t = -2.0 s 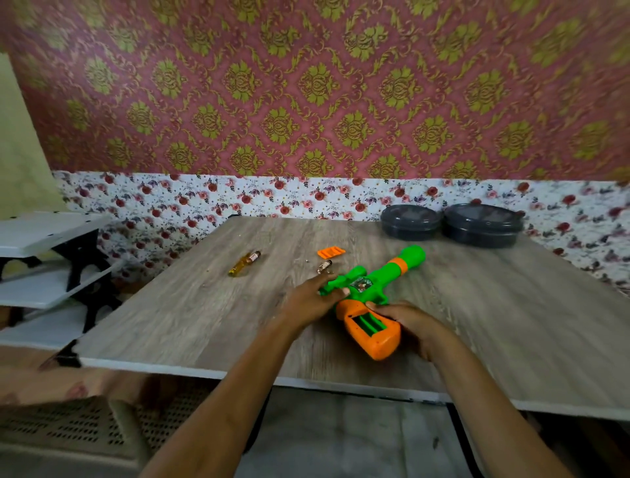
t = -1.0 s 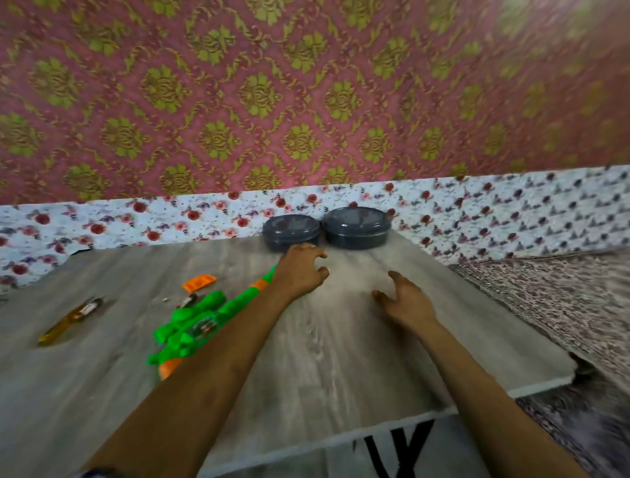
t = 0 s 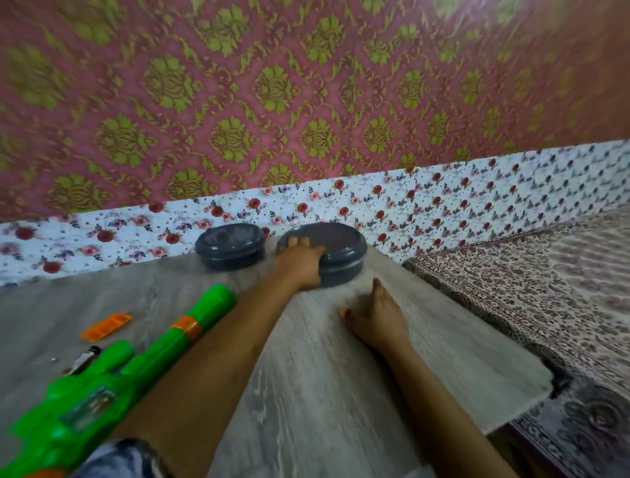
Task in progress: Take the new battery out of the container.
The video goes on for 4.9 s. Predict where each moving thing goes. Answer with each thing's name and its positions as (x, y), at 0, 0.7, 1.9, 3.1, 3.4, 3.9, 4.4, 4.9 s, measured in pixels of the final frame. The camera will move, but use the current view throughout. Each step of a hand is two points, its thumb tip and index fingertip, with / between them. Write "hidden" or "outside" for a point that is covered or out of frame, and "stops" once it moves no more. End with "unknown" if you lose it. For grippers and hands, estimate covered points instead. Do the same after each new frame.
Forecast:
large clear plastic container: (333, 269) (377, 347) (358, 315) (373, 315) (389, 313) (363, 313) stops
large dark grey lid: (325, 240) (372, 316) (320, 205) (307, 270) stops
pair of black and copper batteries: (84, 361) (84, 361) (84, 361) (84, 361) (84, 361) (84, 361) (72, 362) (61, 364)
left hand: (314, 274)/(323, 247) (365, 410)/(381, 330) (316, 219)/(308, 221) (287, 293)/(283, 285) (135, 308)/(125, 314) outside outside outside
right hand: (339, 308)/(375, 273) (376, 419)/(440, 340) (383, 373)/(459, 329) (428, 332)/(449, 309) (311, 314)/(321, 290) (71, 341)/(69, 334) outside/(60, 353) (44, 399)/(68, 342)

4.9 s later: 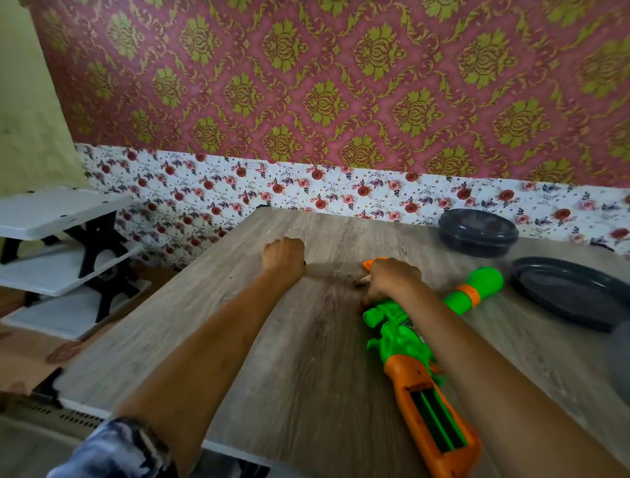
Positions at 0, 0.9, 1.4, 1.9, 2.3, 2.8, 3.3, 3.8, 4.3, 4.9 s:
large clear plastic container: (621, 360) (621, 360) (621, 360) (621, 360) (621, 360) (621, 371) (623, 377) outside outside outside
large dark grey lid: (574, 292) (574, 292) (574, 292) (574, 292) (574, 292) (574, 292) (581, 286) outside outside outside
black and white battery: hidden (312, 257) (341, 239) outside outside outside outside outside hidden hidden
pair of black and copper batteries: (363, 281) (371, 283) (400, 259) outside outside outside outside outside hidden hidden
left hand: (297, 257)/(292, 255) (320, 262)/(314, 267) (338, 252)/(349, 245) outside outside (596, 293)/(592, 297) (576, 301)/(572, 300) (602, 228)/(618, 225) outside/(624, 325) outside
right hand: (358, 301)/(367, 267) (371, 289)/(360, 279) (394, 262)/(384, 256) outside outside outside outside outside outside outside

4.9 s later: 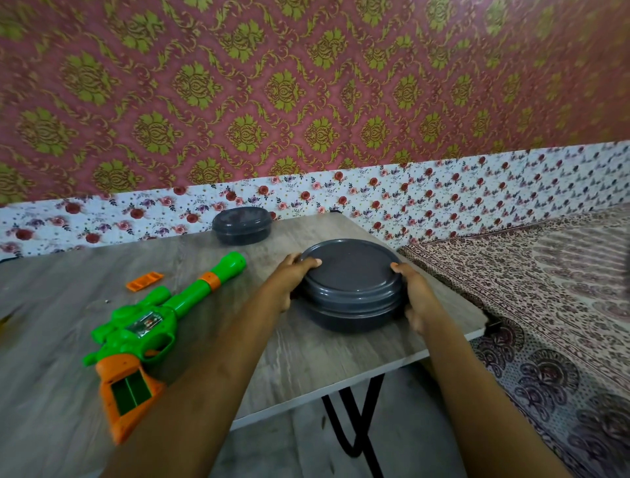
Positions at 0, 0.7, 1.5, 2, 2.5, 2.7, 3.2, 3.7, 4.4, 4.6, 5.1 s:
large clear plastic container: (351, 310) (351, 314) (338, 290) (321, 232) (316, 225) stops
large dark grey lid: (351, 268) (350, 272) (335, 255) (319, 209) stops
small clear plastic container: (242, 234) (242, 234) (242, 234) (242, 234) (242, 234) (241, 234) (291, 260) (348, 331) (356, 330) (360, 327) (344, 310)
small dark grey lid: (242, 218) (242, 218) (242, 218) (242, 218) (242, 218) (242, 218) (289, 239) (349, 295) (350, 294) (352, 292) (314, 239)
left hand: (321, 260)/(311, 257) (319, 269)/(316, 264) (319, 276)/(320, 256) (308, 226)/(308, 215) (305, 218)/(302, 204) (270, 226)/(259, 226) (318, 255)/(305, 250) (336, 297)/(356, 286) (342, 334)/(338, 306) (345, 332)/(335, 302) (313, 237)/(307, 228)
right hand: (387, 265)/(378, 272) (388, 267)/(395, 270) (343, 288)/(364, 250) (323, 228)/(341, 208) (318, 221)/(340, 200) (323, 229)/(347, 208) (355, 274)/(373, 255) (354, 366)/(387, 299) (335, 345)/(390, 295) (337, 339)/(389, 294) (342, 339)/(407, 292)

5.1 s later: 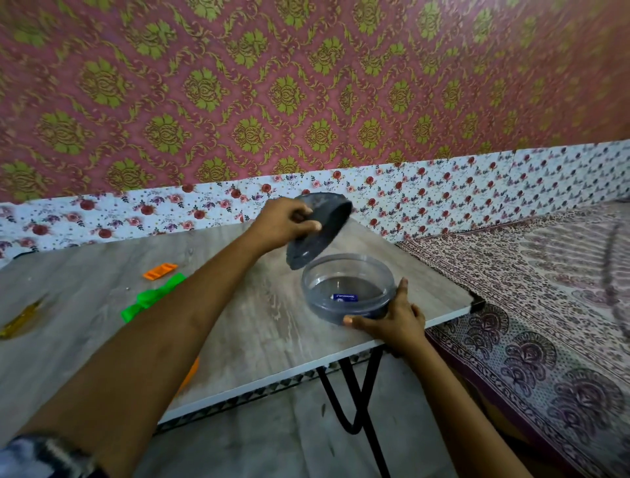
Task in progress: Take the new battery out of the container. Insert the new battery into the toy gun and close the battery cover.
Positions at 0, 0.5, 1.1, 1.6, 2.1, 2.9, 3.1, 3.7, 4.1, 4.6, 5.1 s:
green and orange toy gun: (153, 298) (153, 298) (153, 298) (153, 298) (153, 298) (153, 298) (153, 298) (153, 298) (153, 298) (153, 298) (183, 297)
small dark grey lid: (320, 229) (312, 238) (319, 247) (310, 250) stops
blue battery: (345, 298) (345, 298) (345, 298) hidden hidden (305, 245) (264, 240) (160, 295) (190, 285) (190, 287) (192, 291)
blue battery: hidden hidden hidden hidden hidden (337, 253) (314, 239) (200, 282) (214, 284) (218, 285) (218, 289)
blue battery: hidden hidden hidden hidden hidden (344, 256) (325, 240) (210, 284) (220, 284) (225, 287) (225, 291)
left hand: (319, 226)/(313, 218) (287, 239)/(289, 241) (312, 248)/(308, 240) (343, 297)/(339, 287) (341, 294)/(336, 288) (306, 257)/(304, 252) (265, 245)/(260, 243) (161, 280)/(153, 282) (185, 275)/(182, 276) (142, 300)/(119, 301) (158, 295)/(151, 299)
right hand: (346, 314)/(402, 275) (388, 270)/(388, 267) (383, 271)/(390, 267) (358, 296)/(354, 286) (348, 297)/(356, 290) (339, 256)/(333, 257) (314, 239)/(309, 242) (176, 292)/(176, 284) (188, 290)/(186, 286) (193, 286)/(193, 281) (194, 291)/(195, 288)

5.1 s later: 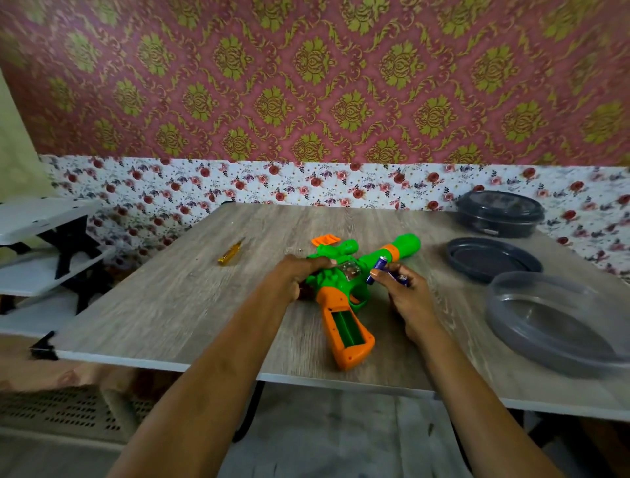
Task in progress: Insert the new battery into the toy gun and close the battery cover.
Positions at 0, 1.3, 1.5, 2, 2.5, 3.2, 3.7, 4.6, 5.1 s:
green and orange toy gun: (349, 272) (304, 232) (304, 232) (300, 233) (306, 234) (295, 235) (295, 231) (302, 232) (294, 234)
blue battery: (376, 271) (332, 257) (329, 257) (333, 263) (329, 265) (322, 257) (334, 258) (328, 268) (329, 261)
blue battery: (397, 276) (351, 259) (354, 261) (359, 259) (357, 260) (359, 248) (360, 239) (384, 243) (343, 247)
blue battery: (404, 281) (350, 253) (349, 254) (366, 258) (365, 260) (372, 244) (378, 232) (414, 259) (372, 262)
left hand: (336, 265)/(329, 266) (289, 233)/(283, 235) (290, 234)/(285, 235) (289, 235)/(283, 236) (295, 237)/(291, 237) (287, 240)/(285, 235) (285, 237)/(286, 235) (288, 237)/(290, 236) (282, 240)/(281, 237)
right hand: (373, 272)/(373, 268) (322, 261)/(335, 253) (331, 254)/(330, 250) (339, 263)/(333, 255) (336, 269)/(337, 260) (327, 270)/(326, 268) (355, 226)/(347, 225) (388, 239)/(396, 242) (345, 245)/(347, 232)

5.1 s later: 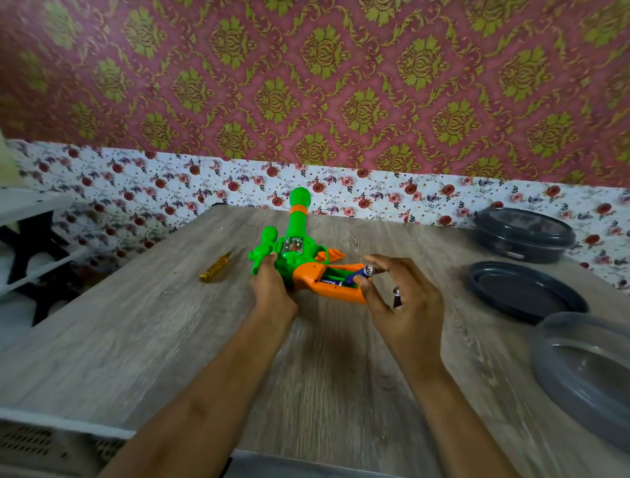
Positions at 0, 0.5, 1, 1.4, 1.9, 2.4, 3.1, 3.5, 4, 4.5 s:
green and orange toy gun: (293, 248) (297, 250) (284, 250) (286, 251) (294, 247) (299, 245) (319, 247) (324, 241) (335, 238) (328, 241)
blue battery: (332, 282) (333, 290) (327, 290) (321, 301) (335, 298) (338, 300) (347, 314) (339, 314) (331, 317) (324, 317)
blue battery: (359, 275) (345, 290) (331, 289) (324, 299) (337, 294) (340, 296) (350, 310) (344, 311) (336, 315) (329, 315)
blue battery: (397, 297) hidden hidden hidden (391, 312) (394, 277) (356, 281) (352, 285) (343, 291) (344, 292)
left hand: (278, 255)/(278, 250) (281, 253)/(276, 254) (270, 256)/(267, 252) (271, 257)/(263, 254) (278, 251)/(272, 249) (281, 250)/(278, 248) (297, 250)/(292, 249) (303, 234)/(297, 228) (318, 235)/(314, 221) (307, 236)/(307, 227)
right hand: (362, 272)/(365, 255) (356, 281)/(357, 285) (333, 304)/(340, 290) (327, 334)/(336, 312) (388, 302)/(389, 275) (380, 277)/(385, 262) (354, 283)/(345, 266) (352, 285)/(350, 270) (347, 288)/(349, 266) (347, 284)/(346, 264)

